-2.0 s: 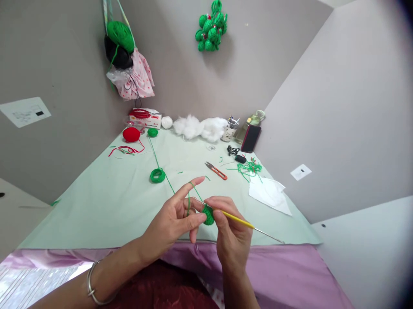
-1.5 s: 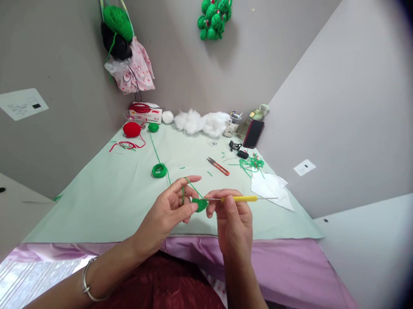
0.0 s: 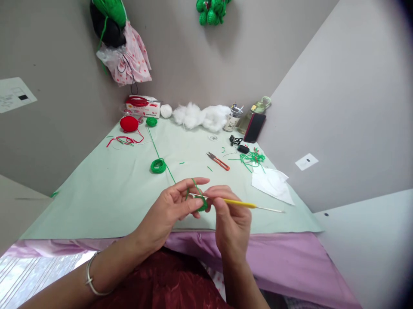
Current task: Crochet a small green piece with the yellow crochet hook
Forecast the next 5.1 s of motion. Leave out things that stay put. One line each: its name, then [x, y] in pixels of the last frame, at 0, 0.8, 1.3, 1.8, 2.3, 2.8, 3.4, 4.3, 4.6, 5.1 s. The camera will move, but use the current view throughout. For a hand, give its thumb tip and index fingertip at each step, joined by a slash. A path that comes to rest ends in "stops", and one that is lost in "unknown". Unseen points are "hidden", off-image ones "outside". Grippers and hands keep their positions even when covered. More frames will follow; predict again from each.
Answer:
yellow crochet hook: [237, 203] [247, 206] [229, 246] [246, 208] [241, 197] [244, 198] [216, 245] [239, 207] [240, 198] [234, 244]
left hand: [205, 196]/[207, 181] [200, 202]/[205, 185] [202, 204]/[204, 184] [206, 202]/[210, 185] [203, 207]/[214, 189] [206, 201]/[210, 186] [207, 202]/[207, 181] [207, 200]/[210, 185] [205, 204]/[209, 187] [199, 203]/[207, 188]
right hand: [220, 196]/[210, 197] [225, 201]/[213, 204] [205, 215]/[197, 205] [226, 201]/[216, 203] [232, 193]/[222, 200] [230, 194]/[222, 198] [210, 213]/[201, 207] [222, 199]/[212, 199] [228, 195]/[218, 198] [212, 216]/[202, 212]

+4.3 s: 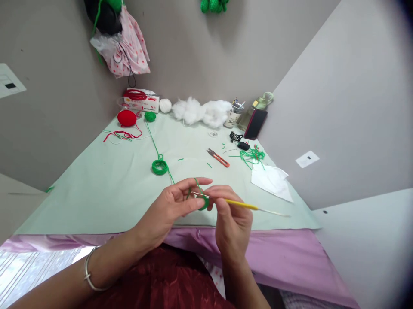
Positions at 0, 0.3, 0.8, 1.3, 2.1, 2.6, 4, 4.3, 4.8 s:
yellow crochet hook: [240, 204] [241, 195] [234, 241] [224, 253] [244, 210] [240, 197] [216, 249] [245, 206] [248, 205]
small green crochet piece: [203, 203] [202, 201] [197, 198] [198, 197] [198, 198] [201, 205] [202, 201] [202, 204] [195, 196]
left hand: [207, 196]/[210, 181] [205, 201]/[209, 184] [198, 199]/[207, 185] [200, 199]/[207, 187] [209, 198]/[208, 177] [209, 203]/[212, 182] [206, 199]/[206, 179] [206, 199]/[208, 180] [201, 192]/[205, 181]
right hand: [222, 196]/[212, 196] [228, 191]/[218, 195] [211, 213]/[201, 209] [205, 214]/[198, 207] [218, 200]/[208, 201] [228, 195]/[219, 199] [206, 211]/[198, 204] [224, 197]/[214, 198] [224, 199]/[215, 198]

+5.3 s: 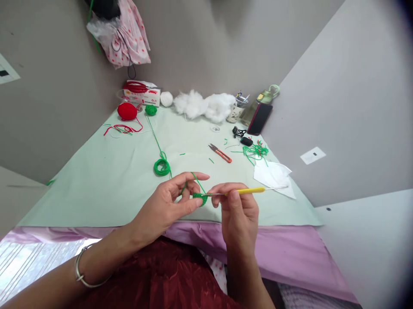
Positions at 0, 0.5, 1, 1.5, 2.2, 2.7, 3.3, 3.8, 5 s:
yellow crochet hook: [245, 191] [242, 220] [246, 193] [254, 210] [212, 241] [258, 203] [249, 193] [255, 209] [251, 198]
small green crochet piece: [201, 199] [201, 197] [201, 199] [197, 195] [201, 193] [207, 204] [202, 198] [199, 197] [204, 204]
left hand: [204, 197]/[207, 179] [205, 193]/[206, 173] [205, 198]/[209, 177] [199, 199]/[204, 185] [201, 196]/[205, 179] [209, 205]/[211, 173] [204, 196]/[207, 176] [201, 197]/[204, 181] [206, 198]/[213, 177]
right hand: [231, 189]/[220, 193] [218, 201]/[209, 196] [229, 189]/[218, 191] [225, 201]/[214, 200] [204, 208]/[191, 204] [237, 196]/[226, 198] [233, 190]/[223, 191] [224, 201]/[213, 200] [230, 195]/[221, 197]

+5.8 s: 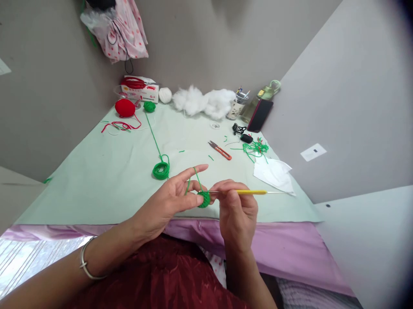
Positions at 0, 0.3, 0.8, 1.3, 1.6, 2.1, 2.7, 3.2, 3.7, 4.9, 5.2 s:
yellow crochet hook: [248, 192] [241, 186] [244, 191] [249, 213] [224, 240] [240, 210] [245, 190] [255, 202] [252, 194] [253, 204] [240, 224]
coil of green yarn: [161, 171] [161, 171] [161, 171] [161, 171] [161, 171] [161, 171] [161, 171] [161, 171] [161, 171] [161, 171] [165, 179]
left hand: [208, 195]/[208, 166] [204, 198]/[215, 175] [207, 196]/[209, 176] [202, 197]/[207, 178] [209, 195]/[209, 175] [209, 194]/[209, 172] [210, 199]/[214, 177] [205, 196]/[208, 173] [205, 190]/[211, 176] [205, 195]/[207, 176] [206, 190]/[208, 173]
right hand: [230, 189]/[220, 191] [234, 182]/[224, 189] [228, 189]/[220, 192] [220, 200]/[209, 199] [209, 206]/[200, 200] [211, 196]/[204, 191] [225, 186]/[218, 188] [227, 196]/[215, 196] [233, 191]/[222, 192] [224, 197]/[214, 195] [216, 202]/[207, 195]

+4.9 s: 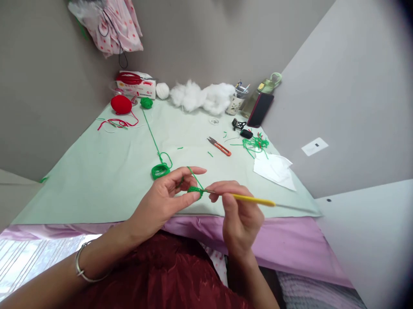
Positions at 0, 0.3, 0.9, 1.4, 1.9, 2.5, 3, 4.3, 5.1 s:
yellow crochet hook: [252, 200] [239, 221] [252, 203] [258, 197] [257, 202] [247, 187] [217, 236] [243, 182] [252, 189]
left hand: [203, 192]/[205, 173] [204, 187]/[206, 170] [202, 182]/[209, 173] [204, 185]/[201, 182] [206, 187]/[202, 187] [208, 191]/[204, 163] [206, 189]/[200, 162] [206, 192]/[209, 171] [207, 187]/[210, 168]
right hand: [223, 194]/[212, 192] [214, 199]/[205, 192] [225, 191]/[216, 188] [233, 189]/[222, 190] [228, 191]/[218, 190] [231, 183]/[221, 187] [208, 202]/[197, 196] [231, 180]/[221, 186] [232, 185]/[220, 187]

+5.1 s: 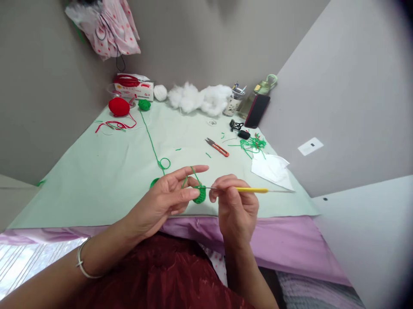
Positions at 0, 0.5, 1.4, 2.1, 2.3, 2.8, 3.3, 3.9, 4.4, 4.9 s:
yellow crochet hook: [249, 190] [253, 197] [248, 193] [214, 240] [253, 198] [241, 185] [245, 191] [250, 190] [235, 253] [252, 219]
small green crochet piece: [199, 195] [195, 187] [197, 195] [200, 192] [197, 193] [197, 204] [207, 200] [200, 196] [200, 195] [199, 199]
left hand: [205, 188]/[208, 169] [203, 184]/[209, 174] [199, 196]/[206, 178] [205, 190]/[206, 172] [203, 189]/[205, 170] [200, 198]/[214, 176] [208, 199]/[211, 175] [204, 198]/[207, 173] [201, 194]/[206, 177] [205, 197]/[207, 177]
right hand: [229, 185]/[217, 188] [225, 189]/[215, 185] [224, 191]/[213, 195] [207, 203]/[196, 199] [228, 192]/[217, 192] [230, 184]/[221, 191] [222, 188]/[214, 189] [230, 190]/[219, 195] [208, 212]/[201, 206] [219, 205]/[209, 201]

